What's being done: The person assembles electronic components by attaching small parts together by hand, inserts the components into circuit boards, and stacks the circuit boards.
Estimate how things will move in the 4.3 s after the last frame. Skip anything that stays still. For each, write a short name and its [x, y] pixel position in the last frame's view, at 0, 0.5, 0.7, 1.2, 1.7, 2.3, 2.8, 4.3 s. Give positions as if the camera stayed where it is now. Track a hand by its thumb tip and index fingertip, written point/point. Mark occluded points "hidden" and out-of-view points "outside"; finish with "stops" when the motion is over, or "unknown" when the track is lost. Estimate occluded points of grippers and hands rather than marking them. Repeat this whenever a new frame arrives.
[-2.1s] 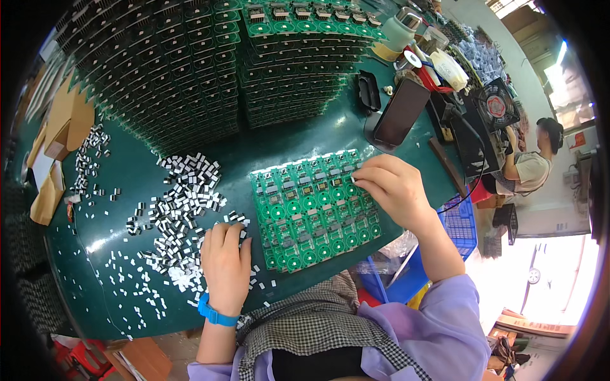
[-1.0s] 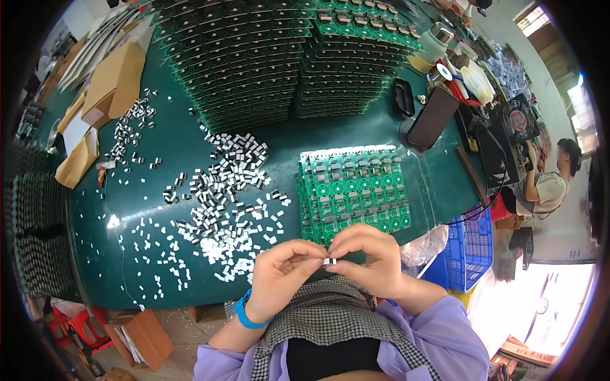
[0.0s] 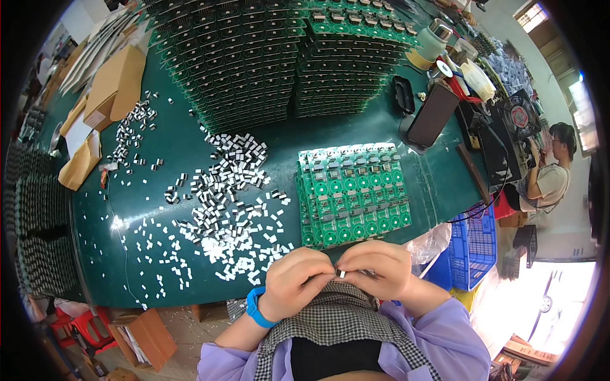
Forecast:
small black and white component: [341, 273] [346, 267] [399, 193] [398, 166] [397, 166] [394, 166] [394, 166] hidden
small black and white component: hidden hidden hidden hidden hidden [317, 258] [325, 273] [333, 225]
left hand: [332, 273]/[331, 266] [331, 271]/[332, 267] [275, 221]/[285, 210] [265, 206]/[265, 195] [259, 206]/[259, 191] [310, 263]/[312, 248] [314, 272]/[312, 269] [282, 211]/[284, 200]
right hand: [338, 275]/[341, 265] [344, 269]/[348, 259] [396, 199]/[403, 187] [404, 174]/[404, 165] [404, 178]/[402, 167] [322, 266]/[326, 250] [325, 277]/[326, 265] [353, 240]/[339, 222]

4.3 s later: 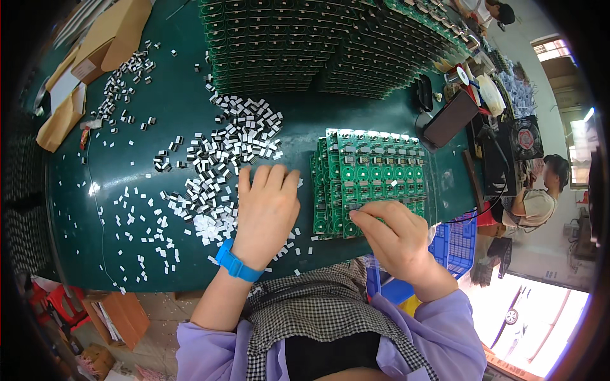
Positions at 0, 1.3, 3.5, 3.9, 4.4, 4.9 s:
small black and white component: [353, 214] [348, 203] stops
small black and white component: hidden [344, 271] [359, 200] [364, 201] stops
small black and white component: hidden hidden [286, 205] [325, 250] [345, 256] [349, 266]
left hand: [288, 191]/[293, 179] [328, 270]/[332, 263] [280, 214]/[281, 201] [315, 254]/[315, 233] [333, 258]/[333, 249] [337, 264]/[336, 259]
right hand: [369, 232]/[359, 212] [338, 275]/[344, 261] [375, 211]/[366, 198] [346, 261]/[343, 238] [343, 261]/[344, 242] [341, 269]/[347, 255]

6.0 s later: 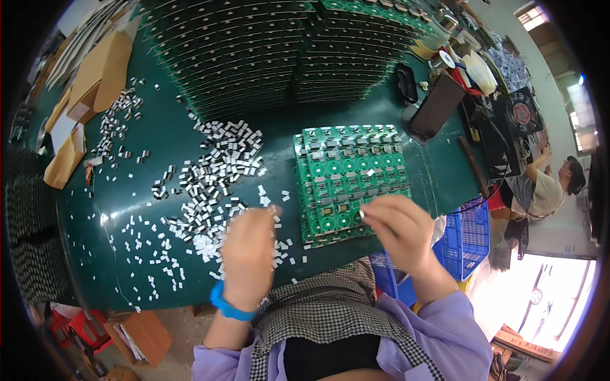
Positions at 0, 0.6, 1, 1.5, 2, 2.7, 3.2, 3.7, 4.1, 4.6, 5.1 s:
small black and white component: hidden hidden [318, 258] [338, 281] [338, 280] [339, 285] [340, 277] [374, 200] stops
small black and white component: hidden hidden hidden hidden hidden hidden hidden hidden [277, 239] [323, 266] [331, 269]
left hand: [269, 226]/[275, 217] [241, 214]/[241, 207] [312, 263]/[315, 240] [325, 276]/[325, 270] [328, 279]/[327, 275] [330, 286]/[330, 280] [326, 279]/[329, 273] [271, 247]/[269, 237] [270, 245]/[271, 233] [313, 268]/[305, 243] [323, 274]/[323, 267]
right hand: [366, 219]/[366, 208] [371, 217]/[363, 202] [324, 262]/[319, 245] [332, 281]/[336, 269] [335, 280]/[337, 269] [340, 286]/[344, 275] [340, 278]/[343, 269] [384, 210]/[380, 198] [386, 214]/[378, 199] [329, 272]/[322, 256] [334, 275]/[330, 260]

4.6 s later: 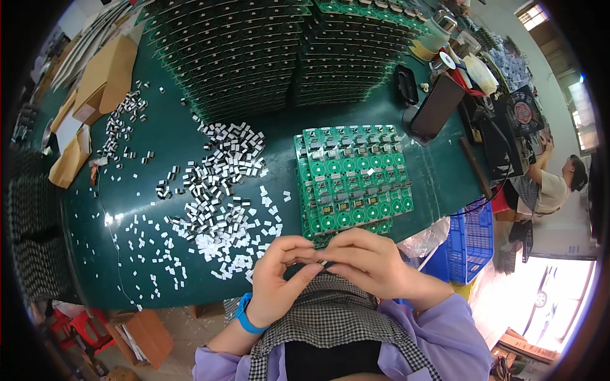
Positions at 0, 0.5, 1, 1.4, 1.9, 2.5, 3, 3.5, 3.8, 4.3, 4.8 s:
small black and white component: [323, 263] [332, 265] [335, 271] [340, 279] [360, 252] [384, 198] stops
small black and white component: hidden hidden hidden hidden hidden hidden [319, 259] [331, 276] [337, 282] [341, 269] [398, 194]
left hand: [314, 266]/[307, 242] [324, 272]/[324, 265] [324, 272]/[324, 267] [330, 280]/[329, 275] [319, 272]/[321, 263] [240, 224]/[238, 214] [311, 265]/[310, 255] [323, 275]/[319, 270] [329, 281]/[325, 276] [329, 271]/[327, 266] [239, 220]/[235, 206]
right hand: [330, 270]/[323, 254] [335, 273]/[331, 258] [333, 275]/[335, 263] [337, 285]/[337, 272] [357, 258]/[359, 247] [396, 207]/[390, 195] [330, 270]/[332, 248] [330, 281]/[332, 267] [331, 286]/[329, 271] [340, 270]/[344, 260] [404, 202]/[402, 191]

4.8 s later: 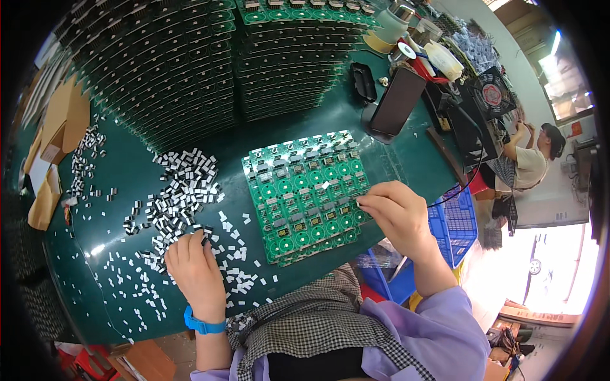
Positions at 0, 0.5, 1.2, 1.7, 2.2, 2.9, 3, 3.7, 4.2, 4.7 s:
green circuit board panel: [309, 192] [309, 192] [309, 192] [309, 192] [309, 192] [309, 192] [309, 192] [309, 192] [317, 189] [334, 190]
small black and white component: hidden [207, 241] [300, 290] [304, 299] [311, 284] [369, 197] [368, 197] [366, 197] hidden hidden
left hand: [206, 246]/[199, 233] [204, 249]/[200, 241] [285, 292]/[285, 287] [294, 299]/[291, 295] [298, 286]/[300, 279] [209, 235]/[207, 224] [209, 234]/[206, 224] [276, 249]/[272, 201] [285, 246]/[260, 198] [298, 259]/[261, 210]
right hand: [369, 208]/[365, 197] [366, 212]/[359, 201] [300, 294]/[300, 283] [303, 302]/[304, 292] [309, 286]/[309, 278] [380, 205]/[375, 194] [381, 205]/[375, 196] [378, 205]/[373, 197] [373, 178]/[368, 171] [386, 170]/[376, 166]

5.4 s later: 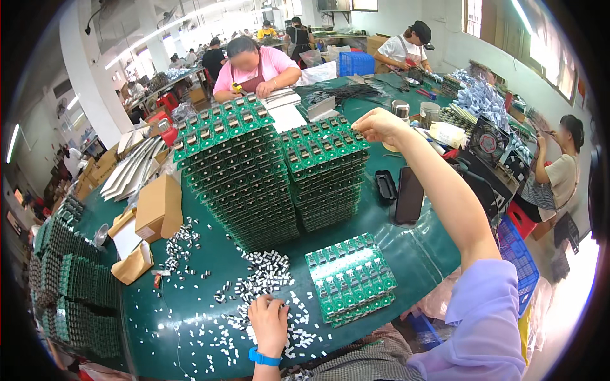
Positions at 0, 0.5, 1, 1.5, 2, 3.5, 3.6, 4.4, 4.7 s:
small black and white component: hidden [316, 316] [331, 334] [333, 330] [321, 264] [315, 267] stops
left hand: [286, 310]/[282, 305] [313, 323]/[309, 311] [328, 336]/[325, 331] [332, 333]/[330, 328] [278, 308]/[276, 298] [320, 325]/[316, 321] [323, 328]/[319, 324] stops
right hand: [351, 125]/[349, 126] [331, 323]/[317, 303] [334, 336]/[332, 327] [339, 333]/[335, 326] [333, 265]/[328, 259] [325, 327]/[322, 315] [328, 333]/[323, 321] [338, 322]/[327, 312] [333, 330]/[325, 318]

